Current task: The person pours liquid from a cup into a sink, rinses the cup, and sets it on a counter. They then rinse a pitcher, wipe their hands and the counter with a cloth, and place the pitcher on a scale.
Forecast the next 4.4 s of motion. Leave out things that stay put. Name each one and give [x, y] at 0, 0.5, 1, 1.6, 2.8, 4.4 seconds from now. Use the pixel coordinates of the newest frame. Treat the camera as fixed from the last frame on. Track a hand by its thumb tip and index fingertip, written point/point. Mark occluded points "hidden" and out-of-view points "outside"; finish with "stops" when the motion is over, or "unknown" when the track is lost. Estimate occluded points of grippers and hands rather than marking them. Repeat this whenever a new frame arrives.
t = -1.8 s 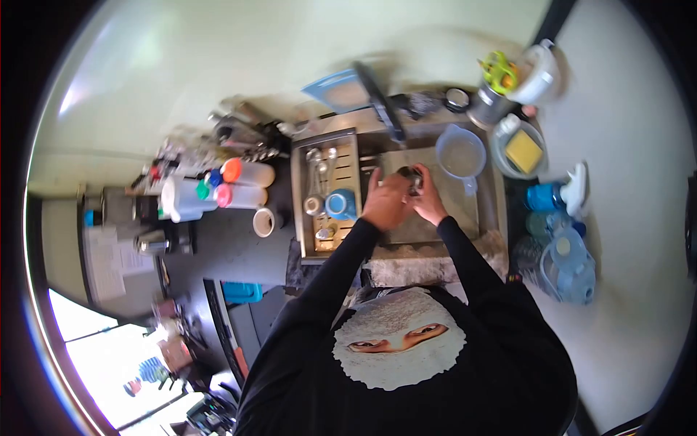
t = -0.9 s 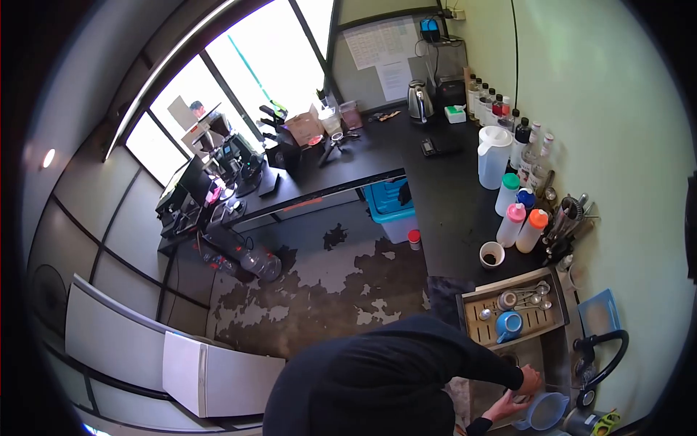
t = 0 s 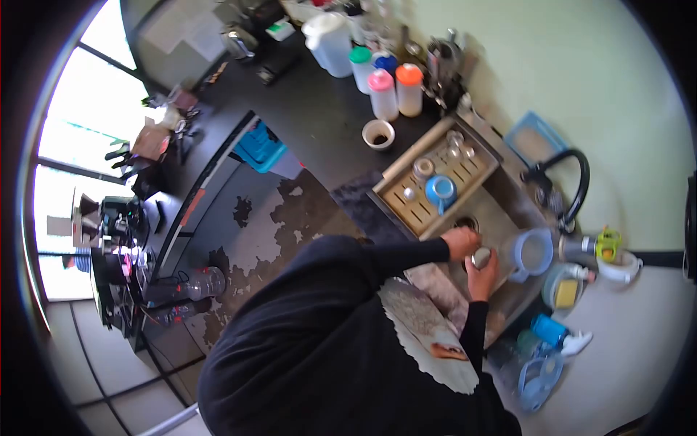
small steel pitcher: [480, 257] [456, 237] [354, 189] [349, 190] [342, 199] [342, 199]
left hand: [473, 255]/[474, 247] [415, 196]/[414, 193] [328, 175]/[334, 164] [307, 200]/[313, 189] [344, 213]/[338, 186] [415, 278]/[424, 269]
right hand: [468, 264]/[490, 252] [441, 241]/[472, 226] [338, 195]/[359, 175] [334, 197]/[350, 173] [523, 182]/[556, 194] [474, 258]/[476, 248]

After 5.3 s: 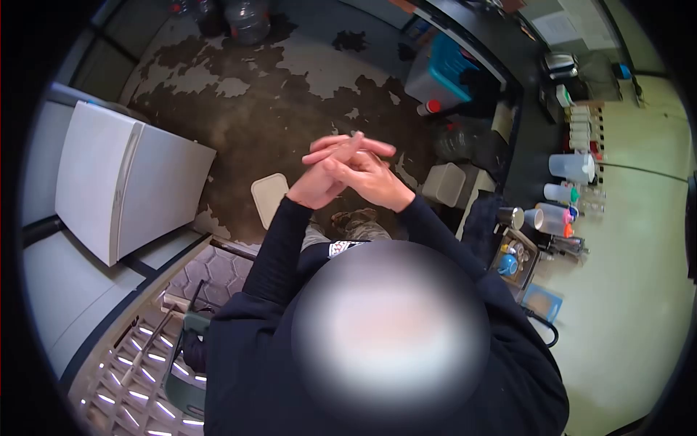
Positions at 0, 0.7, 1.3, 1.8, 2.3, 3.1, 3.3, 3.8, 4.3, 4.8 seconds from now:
grey and yellow cloth: [490, 153] [490, 153] [492, 153] [451, 38] [509, 0] [524, 3] [503, 13] [468, 14] outside outside
left hand: [358, 131]/[390, 144] [372, 99]/[367, 96] [416, 89]/[409, 86] [454, 39]/[453, 32] outside [525, 2]/[535, 15] [503, 30]/[503, 41] outside outside outside
right hand: [332, 161]/[313, 157] [469, 141]/[465, 142] [491, 163]/[499, 166] [469, 60]/[460, 58] outside outside [573, 32]/[565, 7] outside outside outside

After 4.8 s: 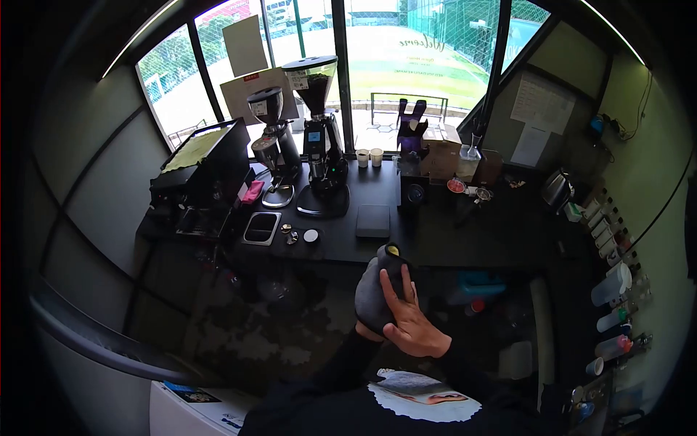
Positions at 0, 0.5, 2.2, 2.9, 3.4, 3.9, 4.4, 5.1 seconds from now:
grey and yellow cloth: [381, 289] [379, 292] [439, 317] [397, 355] [284, 353] [213, 344] [180, 259] [178, 235]
left hand: [368, 272]/[389, 258] [393, 283]/[395, 265] [444, 300]/[441, 280] [405, 336]/[384, 319] [291, 358]/[242, 332] [170, 345]/[181, 323] [154, 255]/[168, 248] [197, 247]/[198, 242]
right hand: [388, 325]/[387, 273] [390, 313]/[397, 274] [451, 295]/[448, 264] [390, 368]/[369, 347] [281, 348]/[259, 343] [213, 355]/[198, 338] [178, 265]/[167, 261] [175, 206]/[178, 197]

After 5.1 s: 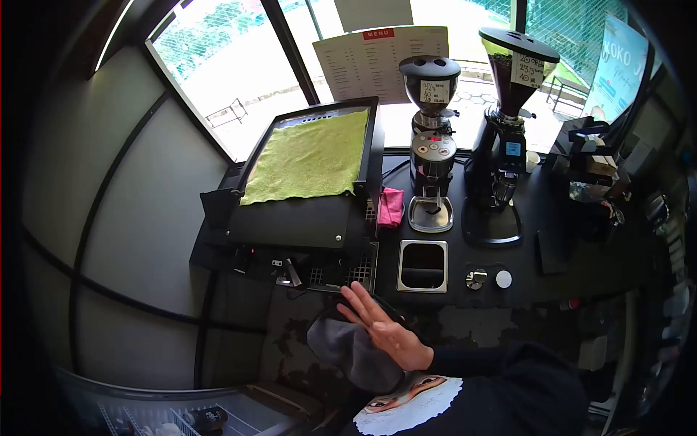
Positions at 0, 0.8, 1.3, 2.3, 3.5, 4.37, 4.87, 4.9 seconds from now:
grey and yellow cloth: [354, 347] [389, 372] [542, 395] [631, 383] [655, 321] [642, 318] [629, 313] [629, 313]
left hand: [374, 341]/[358, 323] [415, 364]/[410, 325] [564, 389]/[570, 364] [630, 391]/[642, 381] unknown
right hand: [379, 333]/[350, 293] [391, 429]/[396, 366] outside/[573, 393] [627, 391]/[631, 376] [653, 320]/[658, 313] [647, 328]/[645, 330] [627, 332]/[632, 323] [627, 332]/[631, 323]

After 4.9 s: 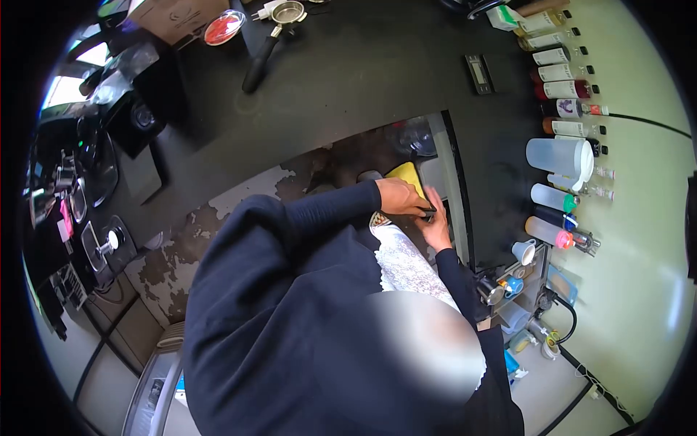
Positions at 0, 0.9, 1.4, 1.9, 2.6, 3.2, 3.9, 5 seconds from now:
small steel pitcher: [491, 292] [491, 292] [491, 292] [491, 292] [491, 292] [505, 300] [486, 292] [508, 308]
grey and yellow cloth: [406, 183] [414, 171] hidden hidden hidden hidden hidden hidden
left hand: [420, 213]/[423, 204] [416, 147]/[416, 143] [448, 198]/[449, 197] [423, 183]/[423, 178] [415, 227]/[403, 203] [479, 122]/[480, 97] [481, 85]/[479, 37] [467, 307]/[491, 302]
right hand: [413, 215]/[427, 193] [424, 199]/[420, 197] [406, 214]/[406, 212] [419, 232]/[422, 229] [487, 308]/[519, 295] [514, 316]/[513, 297] [501, 312]/[489, 301] [513, 323]/[507, 315]

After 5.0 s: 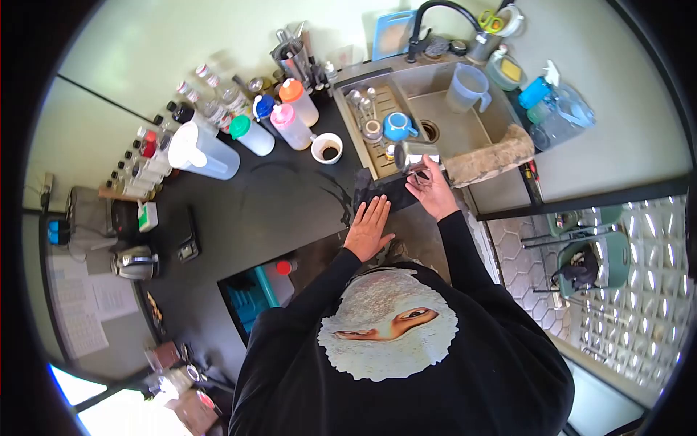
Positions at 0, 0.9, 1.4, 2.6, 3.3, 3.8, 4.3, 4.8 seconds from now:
small steel pitcher: [414, 156] [420, 120] [422, 112] [343, 187] [273, 203] [252, 208] [245, 205] [245, 205]
dark navy cloth: [383, 193] [391, 194] [365, 207] [284, 211] [280, 211] stops
left hand: [392, 235]/[388, 202] [425, 233]/[420, 195] [401, 243]/[382, 209] [278, 208]/[253, 199] [229, 194]/[222, 190] [266, 247]/[236, 225] [268, 233]/[233, 203] [256, 232]/[221, 204]
right hand: [426, 159]/[417, 164] [437, 112]/[433, 126] [442, 103]/[434, 121] [350, 202]/[349, 173] [275, 220]/[281, 191] [257, 222]/[262, 192] [248, 212]/[258, 176] [261, 217]/[261, 183]

